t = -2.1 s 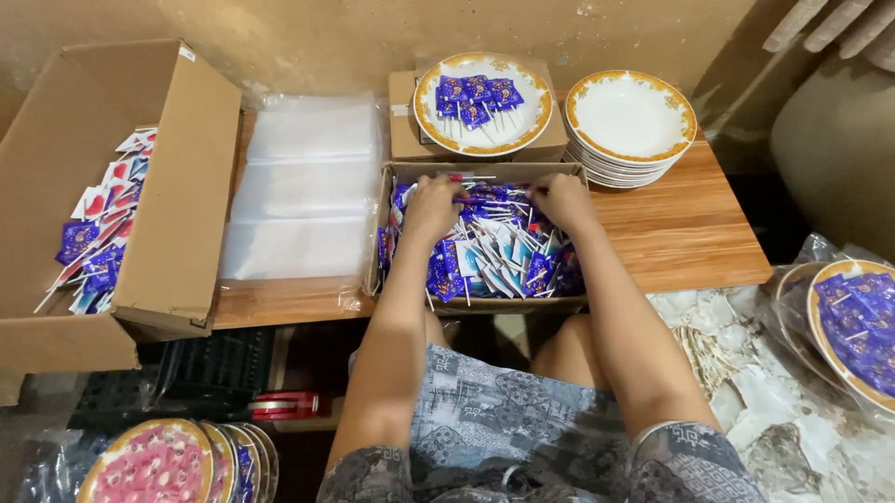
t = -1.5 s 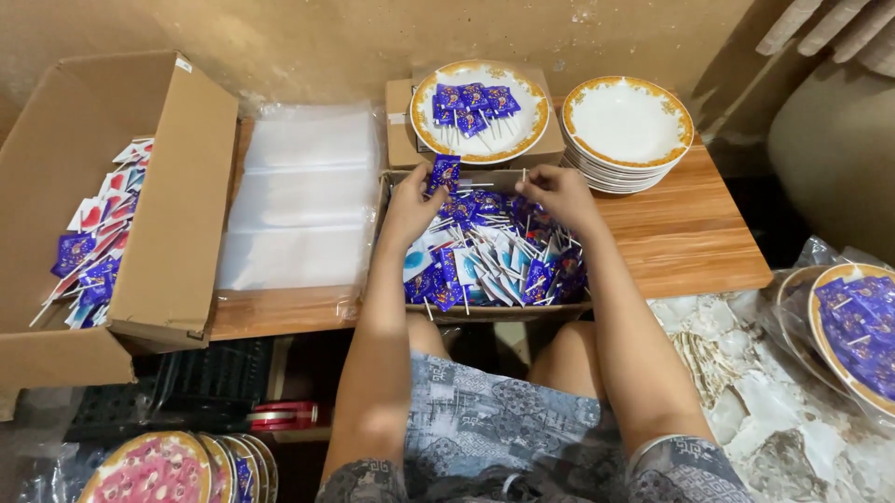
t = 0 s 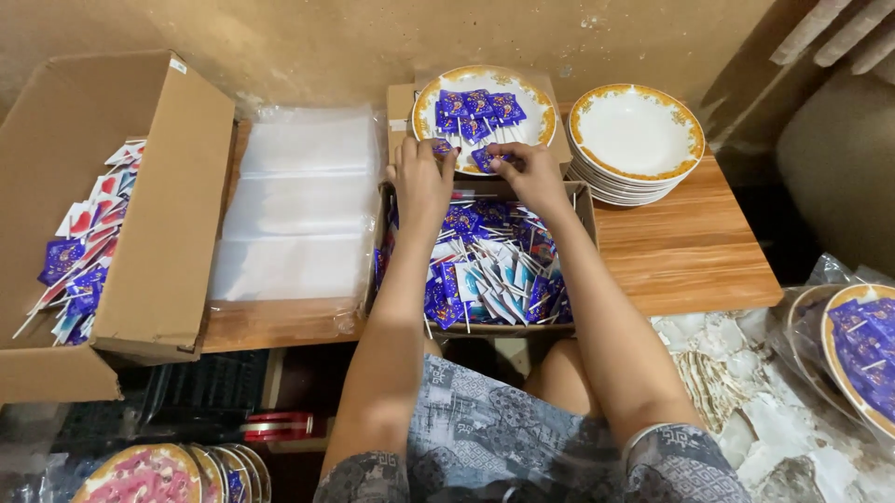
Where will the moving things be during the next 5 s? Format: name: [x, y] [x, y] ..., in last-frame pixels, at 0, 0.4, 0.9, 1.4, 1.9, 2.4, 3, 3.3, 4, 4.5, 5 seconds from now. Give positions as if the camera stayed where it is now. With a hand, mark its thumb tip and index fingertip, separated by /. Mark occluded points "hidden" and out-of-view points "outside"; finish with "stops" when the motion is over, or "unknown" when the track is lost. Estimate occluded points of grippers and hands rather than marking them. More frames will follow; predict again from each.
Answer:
purple-wrapped red lollipop: hidden hidden hidden hidden hidden hidden [446, 191] [423, 171] [456, 146] [461, 144] [464, 148]
purple-wrapped red lollipop: hidden hidden hidden hidden hidden hidden [524, 225] [527, 195] [522, 152] [508, 149] [506, 149]
left hand: [456, 152]/[437, 148] [454, 157]/[439, 147] [448, 161]/[450, 146] [443, 198]/[450, 199] [442, 237]/[455, 226] [463, 224]/[464, 217] [447, 208]/[454, 177] [428, 183]/[427, 163] [449, 156]/[467, 146] [467, 171]/[477, 152] [450, 181]/[466, 166]
right hand: [487, 164]/[485, 150] [488, 157]/[482, 147] [483, 156]/[482, 156] [524, 173]/[526, 171] [551, 234]/[545, 227] [532, 236]/[535, 227] [515, 241]/[517, 227] [525, 212]/[521, 196] [539, 159]/[530, 150] [516, 161]/[506, 151] [532, 157]/[518, 147]

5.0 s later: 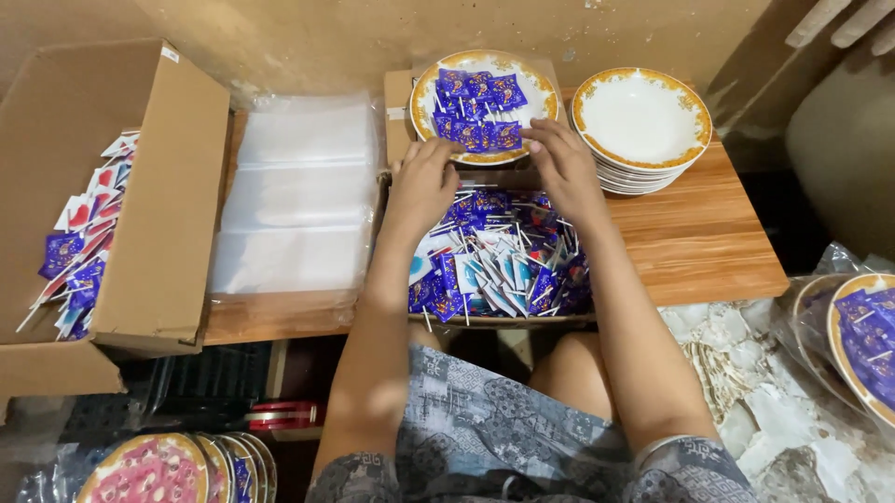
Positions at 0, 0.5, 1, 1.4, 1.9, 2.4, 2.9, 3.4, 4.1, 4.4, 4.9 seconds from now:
bunch of blue and white lollipops: [492, 275] [492, 275] [492, 277] [492, 251] stops
purple-wrapped red lollipop: hidden hidden hidden hidden hidden hidden [421, 196] [476, 202] [472, 136] [482, 135] [482, 138]
purple-wrapped lollipop: hidden hidden hidden hidden hidden hidden hidden [509, 184] [561, 134] [546, 133] [535, 129]
left hand: [449, 170]/[466, 153] [438, 237]/[446, 234] [464, 323]/[470, 238] [467, 269]/[475, 209] [448, 241]/[454, 189] [436, 217]/[439, 208] [439, 198]/[448, 192] [483, 189]/[494, 176] [458, 144]/[476, 128] [473, 140]/[480, 125] [469, 154]/[490, 142]
right hand: [534, 144]/[520, 133] [535, 200]/[531, 192] [532, 310]/[514, 243] [513, 280]/[514, 226] [512, 255]/[516, 210] [548, 232]/[544, 205] [547, 198]/[545, 189] [504, 183]/[507, 167] [564, 147]/[569, 136] [558, 155]/[558, 126] [544, 143]/[541, 128]

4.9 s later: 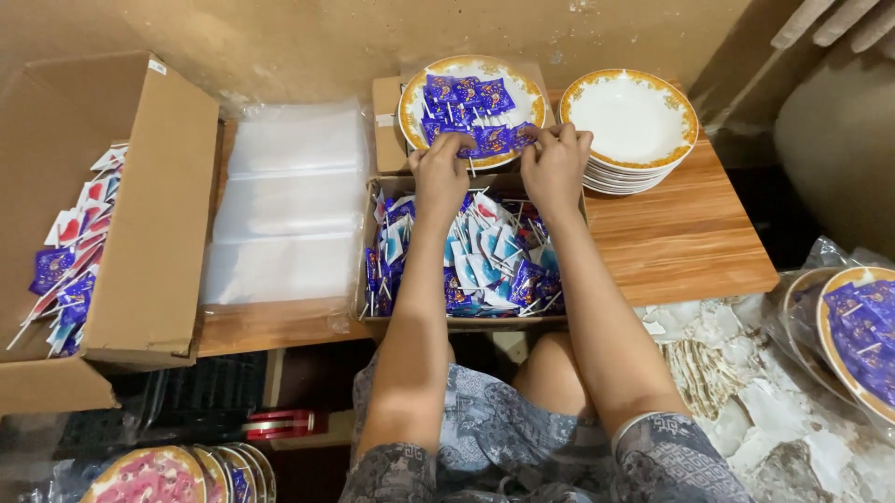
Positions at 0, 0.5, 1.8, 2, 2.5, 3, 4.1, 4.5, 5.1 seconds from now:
purple-wrapped red lollipop: hidden hidden hidden hidden [487, 208] [497, 210] [516, 151] [487, 140] [483, 139]
left hand: [456, 162]/[476, 150] [475, 162]/[484, 159] [430, 203]/[437, 191] [431, 209]/[440, 191] [440, 206]/[442, 194] [451, 204]/[457, 196] [412, 158]/[416, 151] [421, 149]/[425, 138] [420, 158]/[428, 144]
right hand: [531, 149]/[527, 135] [528, 154]/[522, 119] [508, 152]/[501, 132] [528, 143]/[520, 136] [500, 216]/[500, 210] [505, 223]/[515, 212] [513, 163]/[512, 141] [502, 148]/[490, 131] [493, 154]/[488, 146]

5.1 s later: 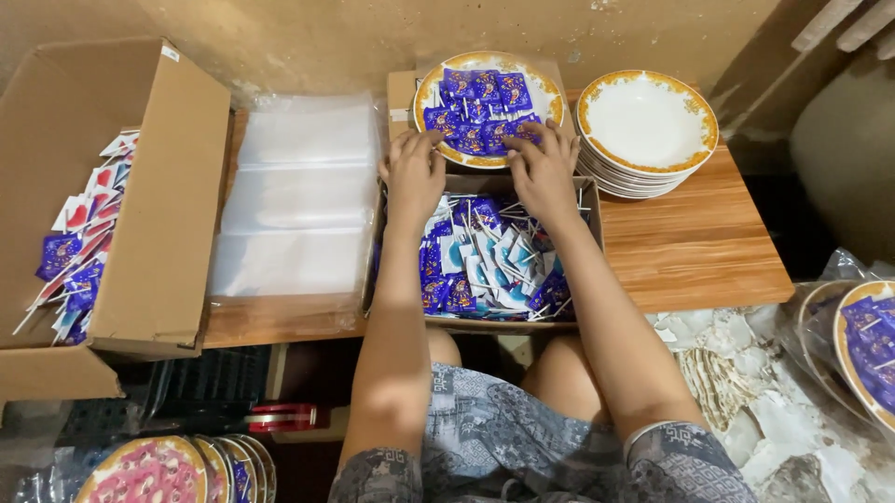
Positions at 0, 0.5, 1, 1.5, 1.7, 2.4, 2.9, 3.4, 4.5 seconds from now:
purple-wrapped lollipop: hidden hidden hidden hidden hidden [529, 181] [566, 166] [557, 149] [515, 130]
purple-wrapped lollipop: hidden hidden hidden hidden hidden hidden hidden [443, 171] [403, 129]
left hand: [437, 155]/[444, 141] [416, 188]/[423, 182] [425, 241]/[429, 223] [434, 227]/[457, 202] [440, 207]/[454, 185] [450, 223]/[432, 216] [479, 214]/[465, 207] [438, 182]/[424, 174] [419, 145]/[390, 130]
right hand: [511, 153]/[506, 145] [546, 148]/[540, 184] [512, 211]/[510, 205] [492, 242]/[477, 208] [487, 234]/[484, 214] [530, 197]/[549, 171] [550, 180]/[571, 136] [570, 177]/[576, 137] [523, 148]/[524, 131]

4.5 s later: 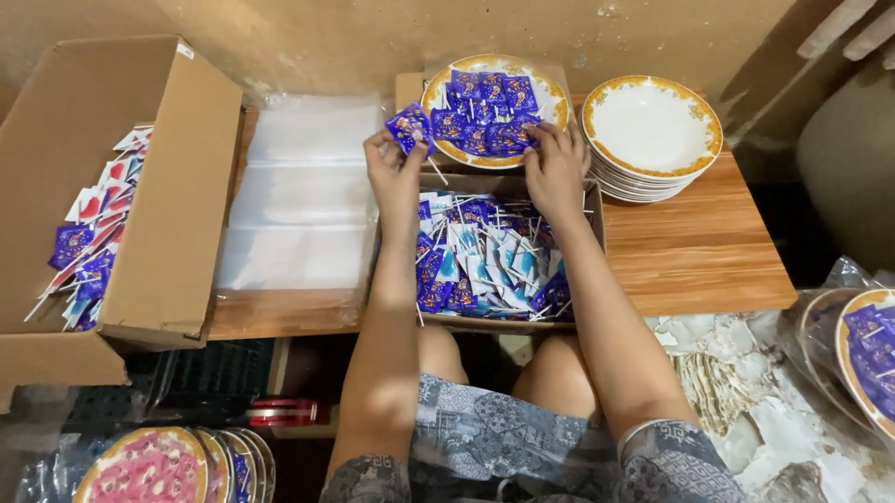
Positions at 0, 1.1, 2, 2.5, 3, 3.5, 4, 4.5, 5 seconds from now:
purple-wrapped lollipop: [519, 133] [501, 147] [502, 136] [504, 136] [519, 134] [508, 139] stops
purple-wrapped lollipop: [408, 129] [416, 132] [428, 131] [443, 126] stops
left hand: [425, 144]/[396, 130] [419, 132]/[407, 126] [425, 137]/[416, 123] [449, 140]/[448, 130] [507, 137]/[508, 125] [445, 138]/[442, 128] [430, 144]/[430, 135] [431, 252]/[429, 232] [446, 229]/[444, 218]
right hand: [527, 150]/[528, 133] [495, 174]/[494, 151] [524, 140]/[517, 130] [518, 151]/[514, 123] [517, 151]/[517, 129] [567, 142]/[552, 125] [554, 148]/[540, 136] [538, 184]/[533, 179] [513, 214]/[507, 211]

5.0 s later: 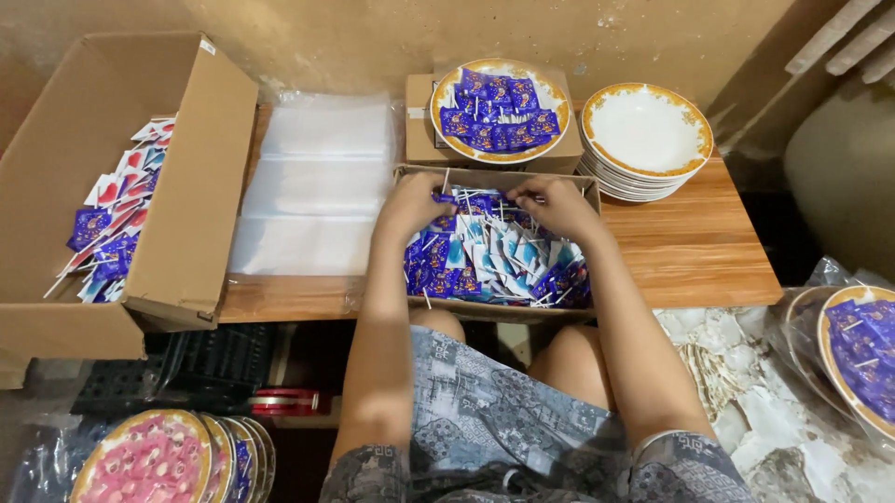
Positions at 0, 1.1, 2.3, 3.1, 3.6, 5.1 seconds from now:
purple-wrapped lollipop: [443, 200] [455, 126] [458, 116] [456, 116] stops
purple-wrapped lollipop: hidden [523, 162] [536, 116] [540, 117] [531, 125] [536, 126]
left hand: [454, 214]/[452, 204] [440, 129]/[440, 122] [463, 131]/[456, 133] [463, 136]/[458, 127] [449, 141]/[445, 133] [442, 254]/[432, 240]
right hand: [517, 201]/[511, 199] [550, 178]/[551, 174] [549, 100]/[557, 103] [561, 117]/[554, 111] [543, 115]/[544, 109] [525, 185]/[525, 180]

